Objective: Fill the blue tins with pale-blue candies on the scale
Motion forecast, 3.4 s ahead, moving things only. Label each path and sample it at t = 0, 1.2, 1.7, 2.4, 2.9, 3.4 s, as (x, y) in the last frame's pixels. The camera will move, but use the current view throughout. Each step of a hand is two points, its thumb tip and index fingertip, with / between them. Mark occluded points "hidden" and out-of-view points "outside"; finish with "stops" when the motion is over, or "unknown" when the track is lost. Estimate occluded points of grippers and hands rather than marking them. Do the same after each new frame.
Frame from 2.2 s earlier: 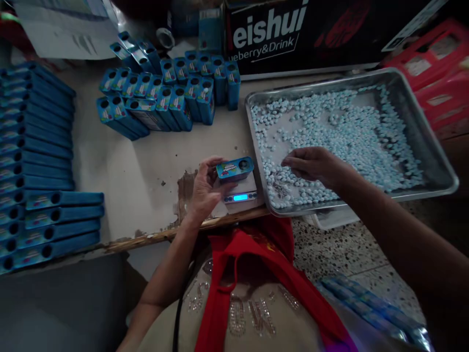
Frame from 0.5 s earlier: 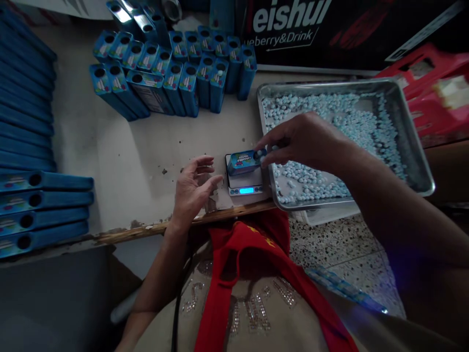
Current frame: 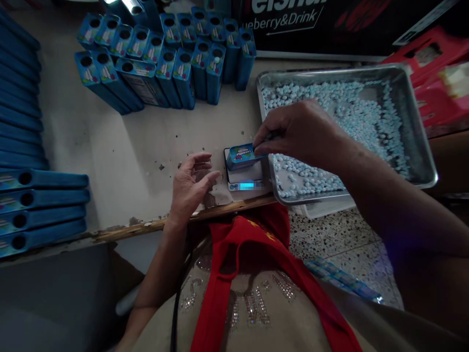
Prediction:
blue candy tin: (244, 155) (244, 155) (247, 157) (251, 152) (250, 160) (204, 199)
blue candy tin: (214, 74) (214, 74) (214, 74) (215, 80) (253, 108) (248, 155)
left hand: (220, 174)/(211, 158) (223, 171)/(216, 159) (247, 170)/(242, 138) (245, 175)/(246, 139) (241, 169)/(244, 151) (207, 192)/(195, 174)
right hand: (257, 150)/(255, 151) (280, 128)/(278, 127) (248, 98)/(245, 86) (218, 69)/(218, 68) (258, 111)/(261, 110) (264, 156)/(260, 150)

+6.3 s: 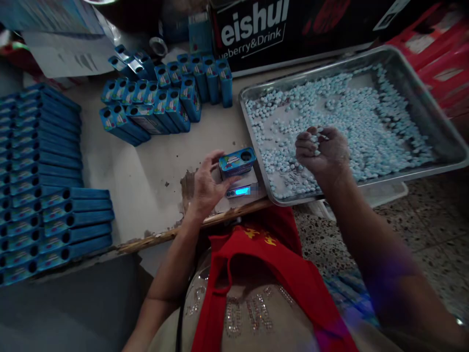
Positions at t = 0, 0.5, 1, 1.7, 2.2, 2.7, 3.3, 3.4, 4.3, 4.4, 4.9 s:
blue candy tin: (237, 163) (269, 130) (282, 132) (253, 133) (234, 161) (237, 162) (237, 162) (237, 162) (270, 130) (281, 120) (274, 117)
handful of pale-blue candies: (315, 143) (327, 96) (330, 101) hidden hidden hidden hidden hidden hidden hidden hidden
left hand: (236, 175)/(221, 154) (270, 139)/(266, 120) (287, 140)/(283, 123) (256, 145)/(240, 129) (240, 172)/(225, 155) (208, 174)/(196, 162) (214, 172)/(201, 159) (215, 173)/(202, 158) (256, 130)/(266, 121) (268, 122)/(278, 118) (254, 116)/(268, 109)
right hand: (311, 120)/(309, 141) (297, 68)/(278, 79) (379, 24)/(326, 88) (304, 134)/(307, 133) (269, 172)/(260, 158) unknown

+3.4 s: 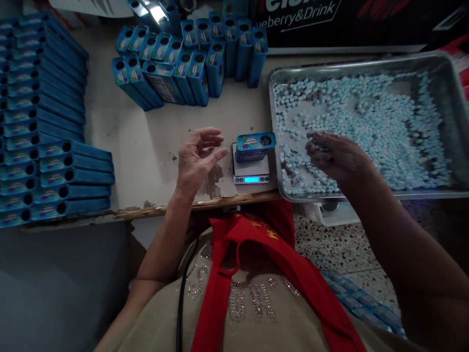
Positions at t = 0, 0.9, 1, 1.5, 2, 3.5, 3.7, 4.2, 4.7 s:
blue candy tin: (255, 146) (302, 116) (318, 107) (307, 103) (256, 136) (259, 147) stops
left hand: (229, 153)/(218, 135) (284, 115)/(298, 106) (299, 108)/(312, 106) (283, 100)/(301, 94) (253, 149)/(235, 134) (221, 163)/(209, 144) (236, 161)/(224, 142) (243, 162)/(236, 142) (248, 160)/(235, 138)
right hand: (308, 137)/(312, 136) (323, 82)/(297, 117) (330, 81)/(299, 118) (316, 95)/(306, 113) (301, 114)/(301, 109) (292, 146)/(294, 142) (297, 143)/(296, 140) (293, 140)/(293, 138) (261, 140)/(269, 131)

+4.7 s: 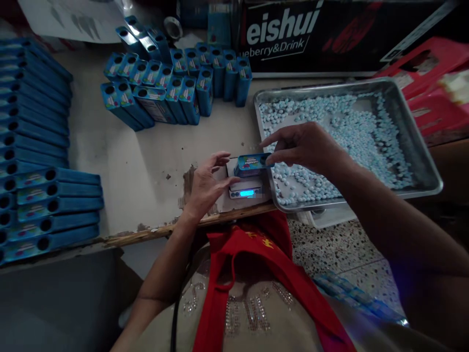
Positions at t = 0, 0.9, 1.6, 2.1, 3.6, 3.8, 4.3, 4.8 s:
blue candy tin: (251, 164) (53, 162) (66, 155) stops
blue candy tin: (205, 92) hidden (245, 161) (245, 161) (245, 161) (245, 161) (296, 128) (297, 135)
handful of pale-blue candies: hidden hidden hidden hidden hidden (320, 141) (350, 109) (338, 117)
left hand: (244, 176)/(229, 155) (66, 162)/(76, 148) (90, 165)/(80, 143) (138, 168)/(136, 159) (197, 173)/(196, 159) (238, 173)/(227, 149) (292, 141)/(293, 119) (294, 146)/(297, 129)

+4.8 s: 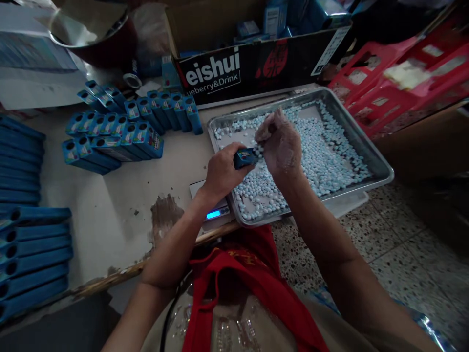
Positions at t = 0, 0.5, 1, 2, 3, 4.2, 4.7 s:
blue candy tin: (245, 158) (235, 155) (201, 194) (206, 195) (208, 187) (208, 192) (208, 192)
left hand: (249, 166)/(247, 152) (241, 164)/(232, 149) (211, 200)/(198, 186) (185, 210)/(175, 200) (212, 193)/(206, 182) (197, 209)/(180, 188) (160, 218)/(144, 206)
right hand: (280, 94)/(264, 128) (290, 137)/(290, 141) (255, 182)/(253, 179) (263, 164)/(268, 166) unknown

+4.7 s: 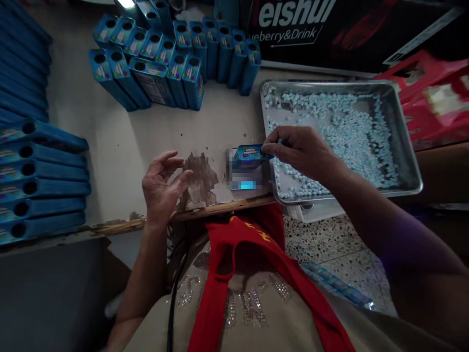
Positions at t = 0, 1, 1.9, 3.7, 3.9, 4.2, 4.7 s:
blue candy tin: (251, 155) (254, 157) (60, 133) hidden hidden hidden hidden
blue candy tin: (193, 82) (193, 82) (234, 137) (255, 159) stops
handful of pale-blue candies: hidden hidden hidden (326, 134) (330, 146) (316, 157) (311, 150)
left hand: (196, 169)/(176, 152) (254, 166)/(249, 143) (59, 132)/(56, 120) (190, 167)/(194, 155) (209, 170)/(212, 154) (213, 172)/(216, 161) (215, 174)/(219, 162)
right hand: (256, 149)/(267, 154) (272, 114)/(270, 117) (247, 135)/(251, 140) (316, 125)/(315, 135) (321, 131)/(327, 142) (306, 145)/(315, 148) unknown

